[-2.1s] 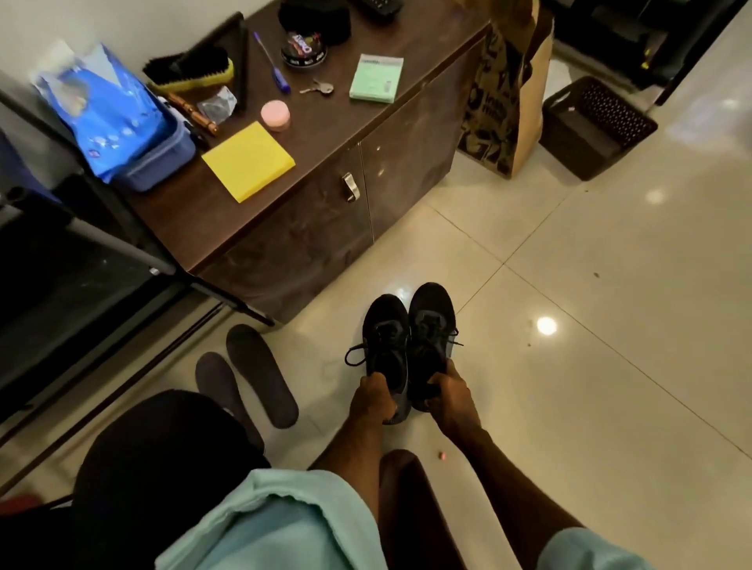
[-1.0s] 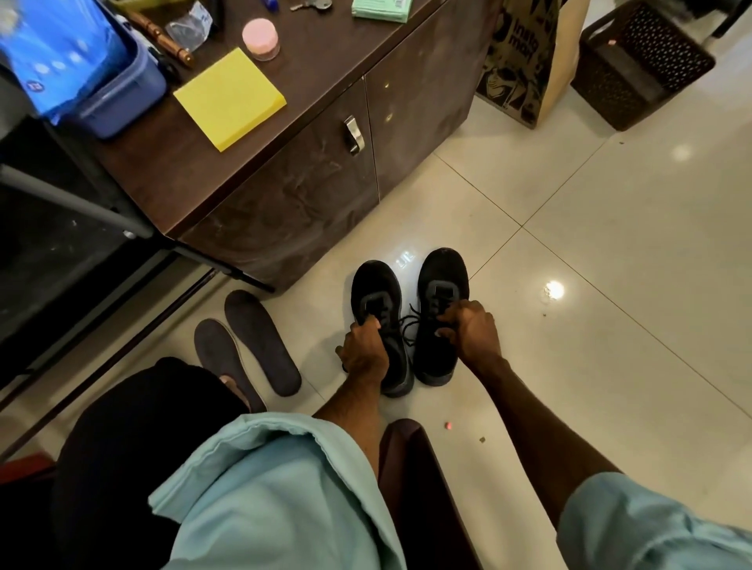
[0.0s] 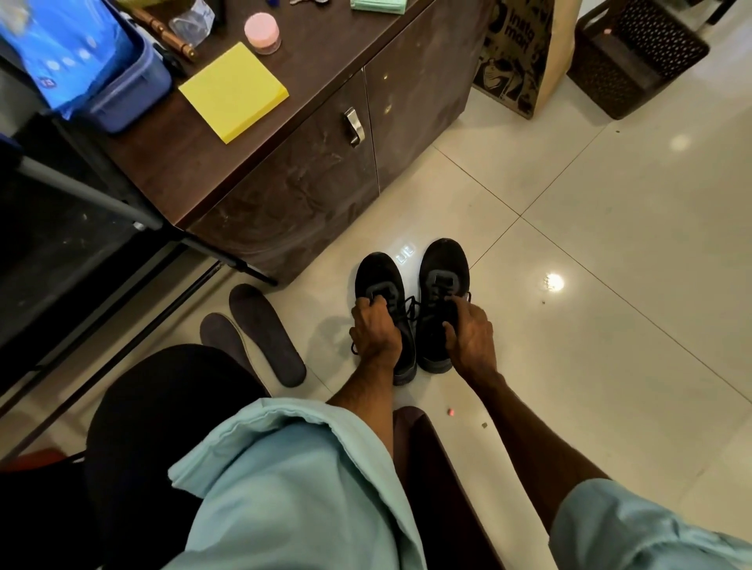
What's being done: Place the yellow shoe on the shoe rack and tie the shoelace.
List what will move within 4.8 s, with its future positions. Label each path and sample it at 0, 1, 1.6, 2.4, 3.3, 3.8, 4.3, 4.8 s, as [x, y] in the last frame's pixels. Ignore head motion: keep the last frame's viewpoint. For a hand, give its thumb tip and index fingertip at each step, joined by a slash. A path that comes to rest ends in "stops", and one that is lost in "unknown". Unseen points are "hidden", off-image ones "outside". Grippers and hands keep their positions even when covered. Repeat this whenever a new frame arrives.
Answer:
black sneaker: [383, 313] [376, 533] hidden hidden hidden hidden hidden hidden
black sneaker: [442, 302] [484, 549] hidden hidden hidden hidden hidden hidden
yellow and grey sneaker: hidden hidden outside [90, 548] [113, 537] outside hidden hidden
black shoelace: hidden hidden [112, 514] [112, 514] [109, 516] outside outside hidden
left hand: [386, 329]/[382, 303] outside outside outside outside outside outside unknown
right hand: [448, 319]/[455, 306] outside outside outside/[101, 569] outside/[129, 551] outside outside unknown

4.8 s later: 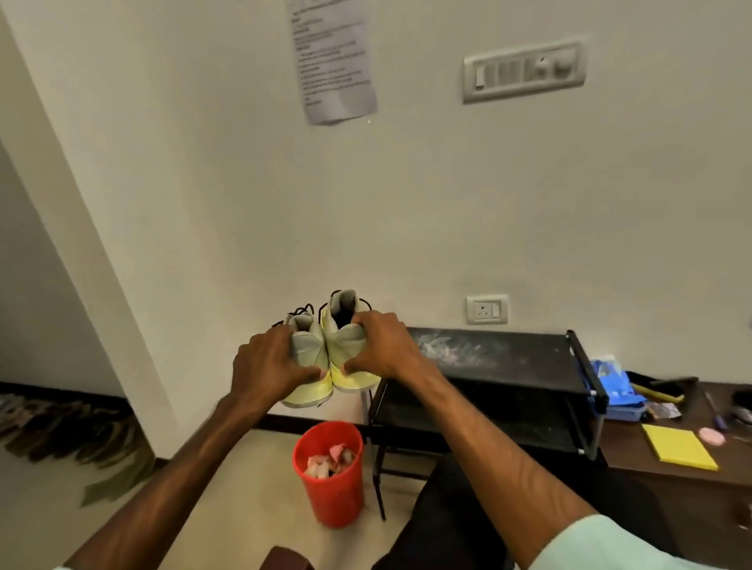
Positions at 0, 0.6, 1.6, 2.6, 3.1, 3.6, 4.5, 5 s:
yellow and grey sneaker: [305, 358] [437, 309] [481, 345] [471, 350] stops
yellow and grey sneaker: [349, 341] [481, 287] [535, 332] [532, 331] [535, 333] [532, 336] [534, 329] [535, 330]
black shoelace: [335, 300] [485, 268] [533, 323] [532, 321] [532, 330] [537, 333] stops
left hand: [327, 370]/[298, 338] [461, 321]/[432, 297] [491, 360]/[474, 341] [511, 347]/[512, 329] [534, 331]/[522, 313] [532, 327]/[525, 320] [531, 318]/[529, 303] [527, 319]/[534, 318]
right hand: [341, 372]/[350, 335] [474, 325]/[481, 298] [531, 370]/[541, 350] [546, 346]/[552, 329] [541, 325]/[537, 320] [540, 336]/[542, 326] [547, 324]/[541, 323] [549, 321]/[547, 322]

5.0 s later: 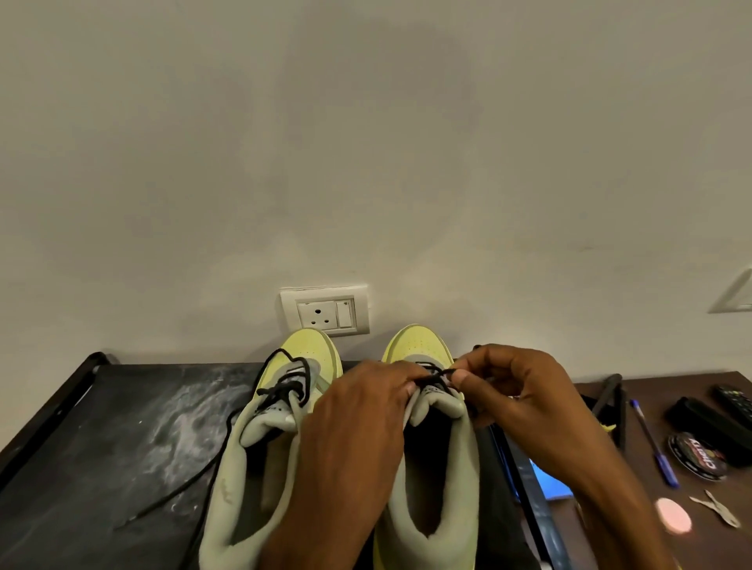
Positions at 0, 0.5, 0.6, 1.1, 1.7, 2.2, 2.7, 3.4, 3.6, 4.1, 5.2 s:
yellow and grey sneaker: [428, 456] [430, 453] [430, 452] [433, 454] [433, 457] [432, 460] [431, 475] [428, 471] [428, 470] [432, 482] [431, 484]
black shoelace: [432, 376] [428, 379] [426, 381] [430, 382] [433, 382] [436, 382] [435, 381] [436, 394] [438, 395] [435, 384] hidden
left hand: [407, 381]/[422, 369] [404, 379]/[409, 373] [400, 400]/[405, 376] [417, 373]/[420, 370] [413, 365]/[417, 366] [415, 374]/[422, 373] [406, 368]/[418, 374] [388, 424]/[401, 417] [384, 421]/[402, 419] [418, 397]/[408, 359] [399, 388]/[387, 383]
right hand: [457, 378]/[451, 379] [449, 382]/[434, 376] [449, 384]/[437, 381] [452, 375]/[444, 382] [452, 381]/[440, 373] [455, 373]/[450, 376] [447, 456]/[444, 393] [474, 423]/[445, 419] [475, 424]/[443, 411] [438, 422]/[438, 363] [443, 393]/[441, 364]

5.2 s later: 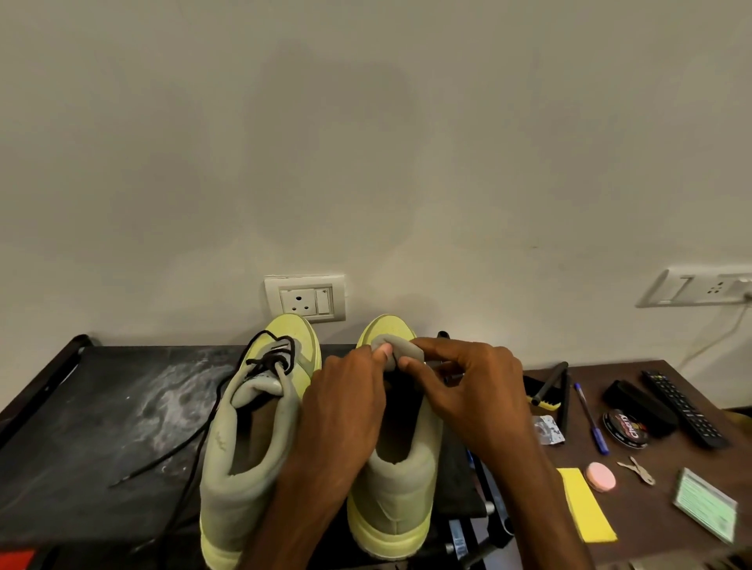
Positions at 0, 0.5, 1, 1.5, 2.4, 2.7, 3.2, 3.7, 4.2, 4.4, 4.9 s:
yellow and grey sneaker: [395, 435] [395, 435] [395, 435] [406, 435] [406, 435] [406, 435] [406, 435] [406, 433] [414, 441] stops
black shoelace: hidden [397, 355] [396, 349] [402, 355] [403, 356] [403, 357] [414, 359] [417, 361] [460, 345] [453, 353] [419, 352]
left hand: [370, 361]/[360, 359] [409, 382]/[398, 340] [397, 360]/[383, 365] [371, 351]/[370, 373] [355, 335]/[363, 346] [350, 335]/[361, 347] [419, 337]/[381, 360] [376, 403]/[366, 366] [398, 371]/[376, 392] [381, 320]/[376, 361] [390, 322]/[390, 308]
right hand: [406, 360]/[406, 338] [410, 381]/[409, 366] [410, 373]/[420, 359] [441, 352]/[433, 394] [454, 360]/[442, 364] [461, 355]/[449, 361] [456, 336]/[457, 377] [466, 372]/[476, 401] [505, 310]/[484, 284] [505, 299]/[485, 277] [439, 334]/[442, 290]

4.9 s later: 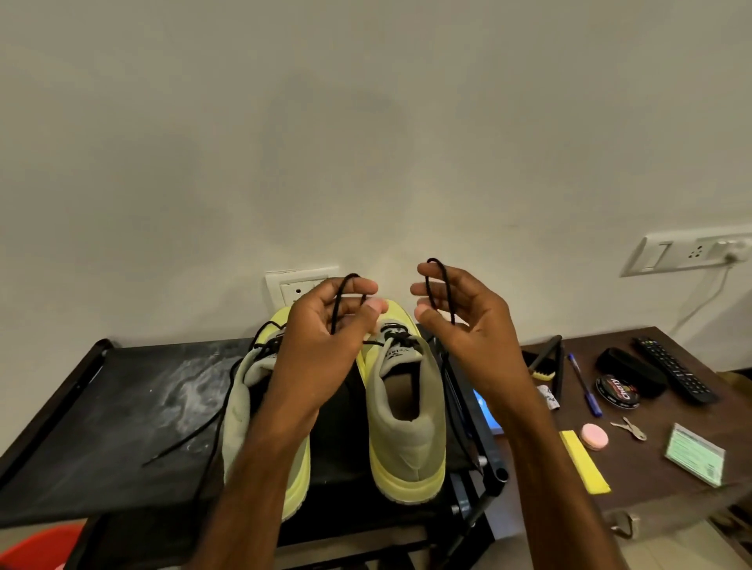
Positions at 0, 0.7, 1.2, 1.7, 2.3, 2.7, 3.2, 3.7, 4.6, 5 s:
black shoelace: [405, 323] [398, 328] [395, 328] [391, 326] [398, 322] [406, 320] [405, 319] [369, 244] [416, 126] [415, 117]
left hand: [377, 298]/[377, 286] [397, 368]/[387, 329] [383, 362]/[380, 331] [389, 367]/[368, 320] [380, 321]/[353, 288] [396, 310]/[374, 292] [336, 271]/[357, 255] [307, 113]/[324, 99] outside outside
right hand: [422, 307]/[423, 268] [406, 342]/[414, 342] [408, 342]/[404, 328] [384, 335]/[399, 327] [393, 340]/[410, 332] [398, 337]/[413, 332] [449, 279]/[430, 308] [403, 33]/[386, 102] outside outside

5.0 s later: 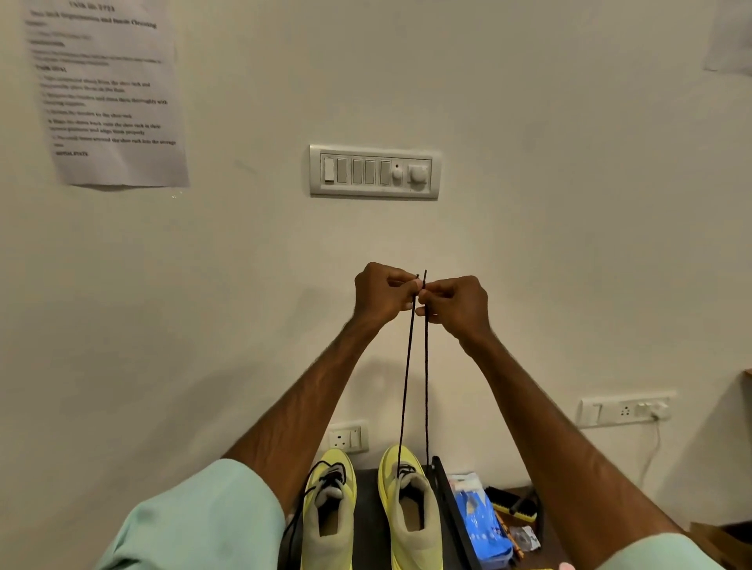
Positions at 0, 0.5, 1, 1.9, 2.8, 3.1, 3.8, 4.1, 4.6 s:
black shoelace: [416, 376] [415, 378] [412, 372] [403, 378] [395, 405] [402, 456] [410, 442] [407, 441] [424, 424]
left hand: [418, 284]/[416, 282] [418, 280]/[415, 279] [415, 275]/[410, 276] [409, 277]/[403, 280] [368, 325]/[365, 327] [383, 406]/[371, 402] [394, 442]/[397, 447] [407, 425]/[412, 429] [469, 390]/[448, 406]
right hand: [426, 295]/[421, 293] [421, 295]/[417, 296] [409, 311]/[413, 308] [399, 354]/[393, 356] [407, 461]/[403, 472] [411, 461]/[407, 470] [431, 441]/[427, 440] [409, 448]/[406, 448] [396, 448]/[397, 455]

